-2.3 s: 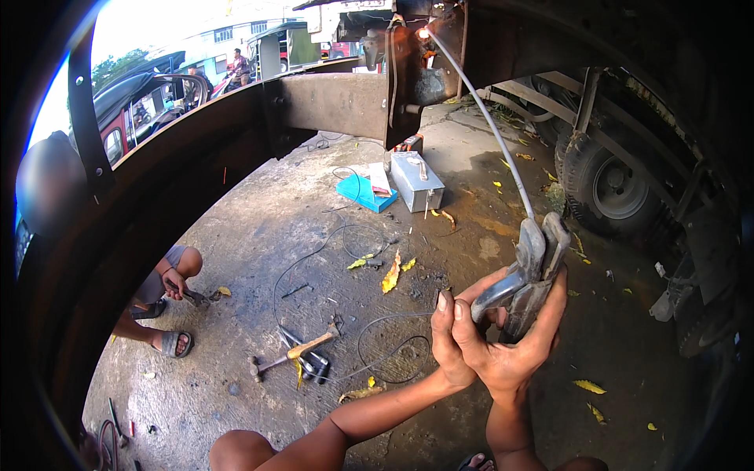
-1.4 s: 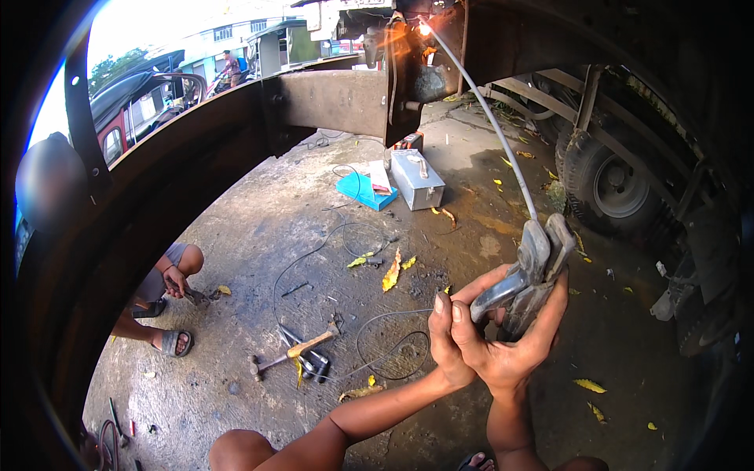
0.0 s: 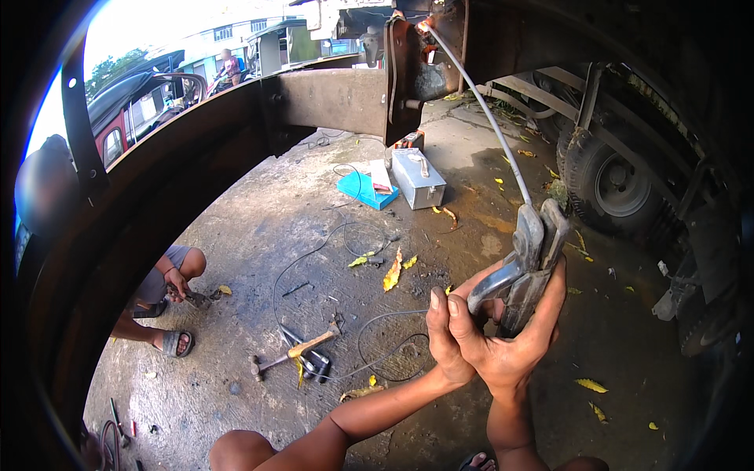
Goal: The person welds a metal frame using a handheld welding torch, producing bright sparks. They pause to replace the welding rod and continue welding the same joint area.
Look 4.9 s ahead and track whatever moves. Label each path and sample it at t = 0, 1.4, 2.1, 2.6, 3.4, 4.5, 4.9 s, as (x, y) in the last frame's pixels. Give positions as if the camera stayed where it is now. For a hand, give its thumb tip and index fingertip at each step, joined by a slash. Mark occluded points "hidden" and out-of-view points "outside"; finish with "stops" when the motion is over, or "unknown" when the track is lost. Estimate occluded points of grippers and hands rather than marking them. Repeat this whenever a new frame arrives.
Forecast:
left hand: (423, 293)/(495, 283) (424, 295)/(493, 267) (429, 325)/(507, 279) (434, 332)/(568, 277) (437, 306)/(552, 272) (433, 302)/(549, 264) (425, 312)/(547, 263)
right hand: (451, 308)/(547, 245) (452, 304)/(546, 241) (446, 321)/(551, 258) (475, 340)/(590, 255) (467, 314)/(584, 250) (464, 309)/(583, 240) (458, 317)/(578, 250)

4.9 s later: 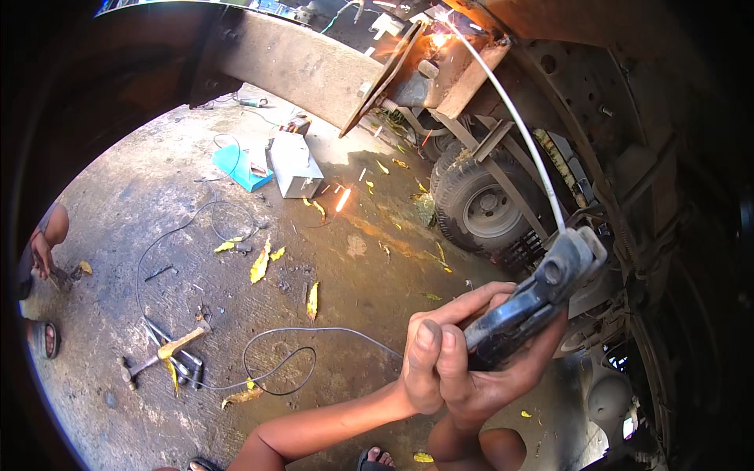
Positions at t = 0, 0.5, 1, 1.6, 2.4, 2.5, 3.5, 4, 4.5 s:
left hand: (438, 332)/(499, 286) (426, 319)/(502, 287) (430, 317)/(496, 288) (433, 317)/(500, 290) (419, 307)/(494, 291) (420, 308)/(495, 288) (424, 309)/(493, 280) stops
right hand: (448, 332)/(533, 280) (446, 322)/(531, 271) (435, 321)/(542, 268) (443, 322)/(543, 270) (438, 318)/(543, 267) (446, 322)/(538, 271) (446, 311)/(527, 263) (444, 315)/(544, 266) (440, 313)/(540, 262)

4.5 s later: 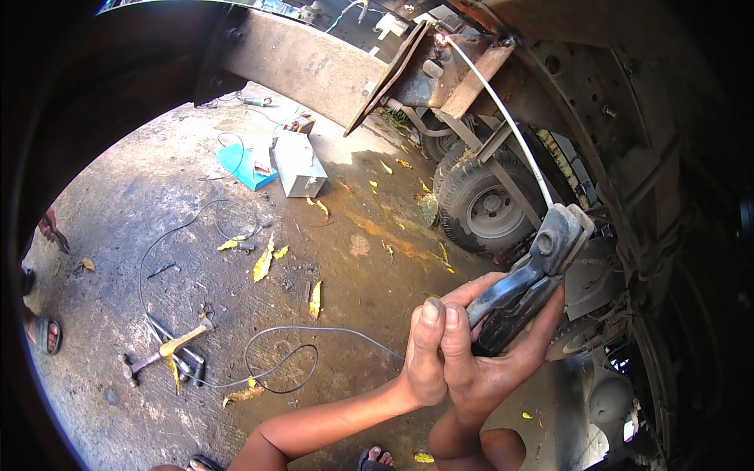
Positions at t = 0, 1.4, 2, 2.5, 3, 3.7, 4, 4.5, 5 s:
left hand: (432, 305)/(501, 284) (426, 304)/(491, 275) (429, 300)/(491, 277) (430, 295)/(491, 271) (417, 288)/(493, 284) (425, 293)/(485, 270) (422, 291)/(481, 270) (424, 295)/(488, 276) (425, 297)/(487, 273)
right hand: (442, 311)/(541, 261) (438, 306)/(538, 256) (444, 308)/(539, 259) (444, 301)/(543, 251) (442, 300)/(541, 252) (439, 299)/(542, 250) (436, 296)/(544, 247) (439, 302)/(538, 257) (440, 303)/(539, 253)

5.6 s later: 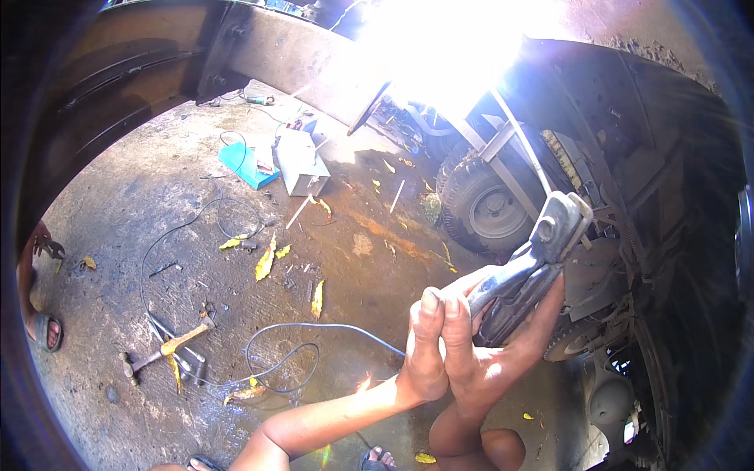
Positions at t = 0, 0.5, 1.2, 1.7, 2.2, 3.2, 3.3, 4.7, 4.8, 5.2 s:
left hand: (433, 299)/(496, 274) (428, 299)/(488, 272) (426, 292)/(484, 277) (429, 287)/(487, 266) (427, 284)/(493, 266) (425, 285)/(484, 265) (423, 285)/(484, 266) (598, 264)/(621, 245) (593, 255)/(620, 241) (589, 228)/(633, 253)
right hand: (443, 305)/(544, 256) (445, 300)/(547, 249) (441, 300)/(548, 251) (446, 293)/(549, 245) (444, 291)/(545, 245) (443, 290)/(544, 241) (441, 290)/(543, 242) (579, 287)/(670, 201) (572, 287)/(666, 187) (582, 268)/(671, 151)

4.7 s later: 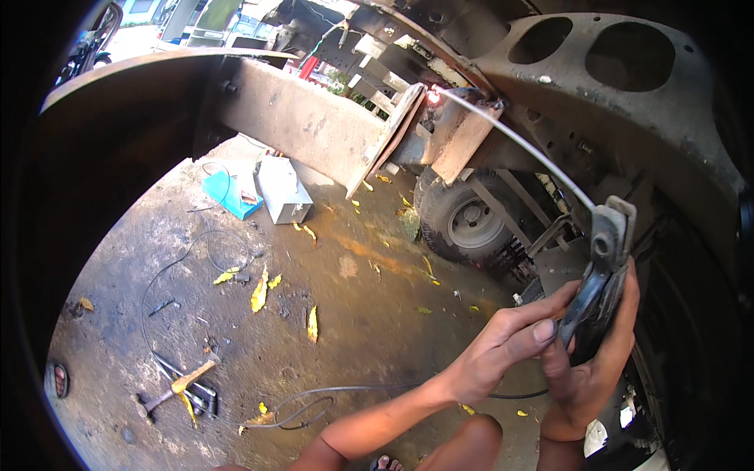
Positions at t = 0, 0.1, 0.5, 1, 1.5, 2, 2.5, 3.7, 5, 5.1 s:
left hand: (548, 324)/(578, 289) (545, 317)/(577, 286) (545, 295)/(585, 298) (539, 291)/(577, 283) (542, 293)/(575, 271) (535, 289)/(576, 284) (535, 291)/(570, 269) (531, 294)/(566, 272) stops
right hand: (536, 336)/(622, 253) (531, 334)/(618, 246) (540, 318)/(622, 227) (539, 314)/(618, 220) (536, 320)/(615, 229) (534, 315)/(608, 225) (530, 315)/(608, 230) (531, 315)/(609, 227) (523, 318)/(607, 229) (523, 318)/(607, 228)

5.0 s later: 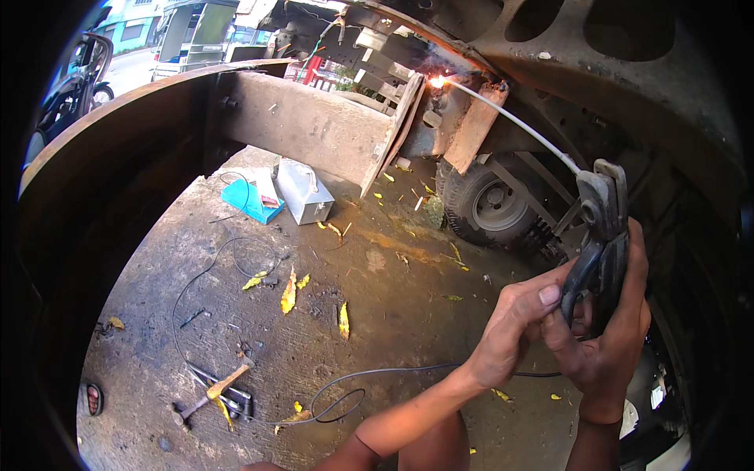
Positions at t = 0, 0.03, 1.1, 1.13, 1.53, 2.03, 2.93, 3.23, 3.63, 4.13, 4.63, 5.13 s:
left hand: (548, 280)/(589, 261) (547, 280)/(589, 261) (541, 281)/(582, 259) (541, 281)/(581, 258) (540, 280)/(577, 258) (542, 280)/(586, 268) (539, 279)/(580, 257) (534, 274)/(579, 259) (534, 276)/(571, 258) (541, 269)/(581, 255) (542, 261)/(585, 257) (538, 265)/(576, 256)
right hand: (545, 308)/(628, 212) (544, 308)/(627, 211) (544, 308)/(621, 212) (543, 307)/(621, 211) (546, 306)/(622, 216) (540, 310)/(621, 215) (542, 308)/(616, 217) (536, 301)/(616, 211) (538, 294)/(611, 205) (552, 286)/(623, 199) (552, 286)/(617, 198) (544, 289)/(614, 198)

